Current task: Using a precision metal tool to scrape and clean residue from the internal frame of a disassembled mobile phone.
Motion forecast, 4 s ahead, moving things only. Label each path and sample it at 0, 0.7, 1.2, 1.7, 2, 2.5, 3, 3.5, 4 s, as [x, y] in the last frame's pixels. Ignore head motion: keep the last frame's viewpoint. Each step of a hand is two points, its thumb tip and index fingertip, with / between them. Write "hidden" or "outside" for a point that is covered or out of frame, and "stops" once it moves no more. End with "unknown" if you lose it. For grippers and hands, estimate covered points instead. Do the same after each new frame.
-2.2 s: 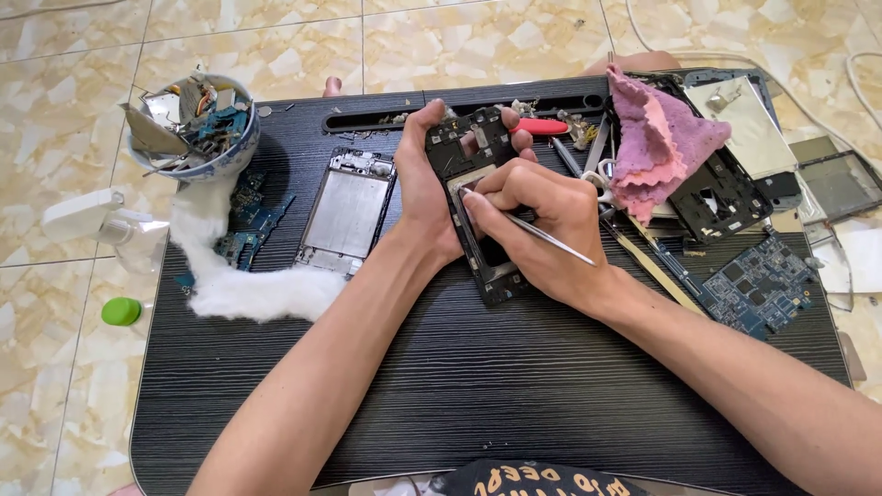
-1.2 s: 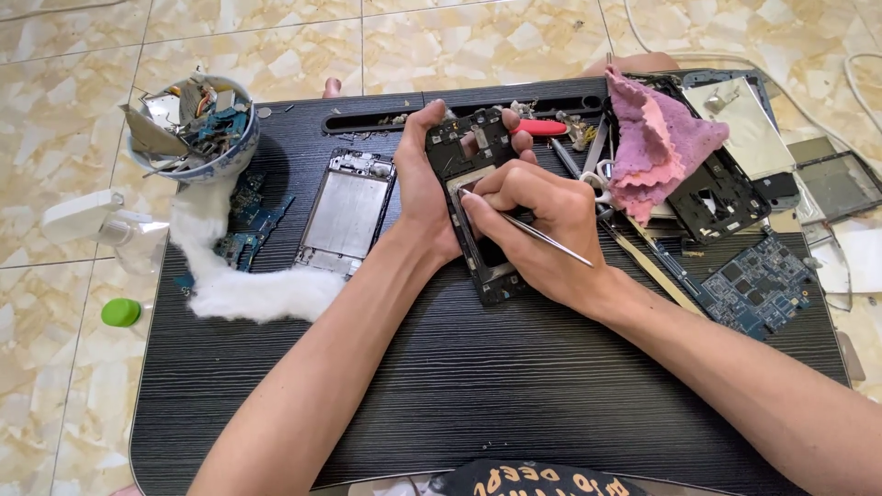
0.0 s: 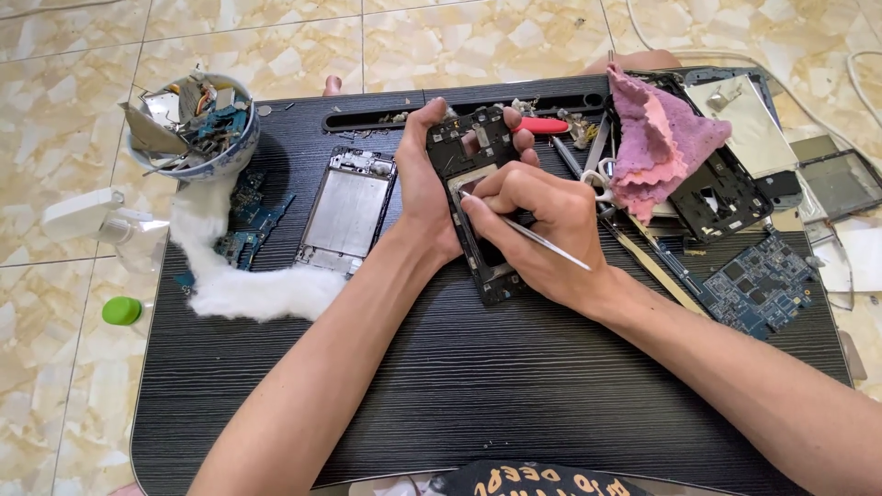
black phone midframe: [481, 205] [479, 208] [483, 204] [453, 175] [436, 155] [463, 161] [477, 177] [485, 156] [476, 200]
metal tweezers: [526, 231] [523, 231] [535, 225] [545, 206] [550, 202] [560, 171] [538, 191] [578, 172] [530, 197]
left hand: [436, 104]/[506, 115] [436, 106]/[506, 116] [435, 106]/[510, 114] [374, 84]/[464, 70] [335, 77]/[432, 48] [391, 93]/[442, 52] [376, 98]/[416, 68] [395, 96]/[474, 84] [427, 94]/[509, 98]
right hand: [473, 207]/[492, 219] [471, 208]/[490, 221] [480, 202]/[495, 211] [511, 190]/[507, 170] [520, 172]/[525, 170] [515, 173]/[526, 149] [521, 177]/[505, 175] [538, 155]/[541, 139] [499, 192]/[513, 182]

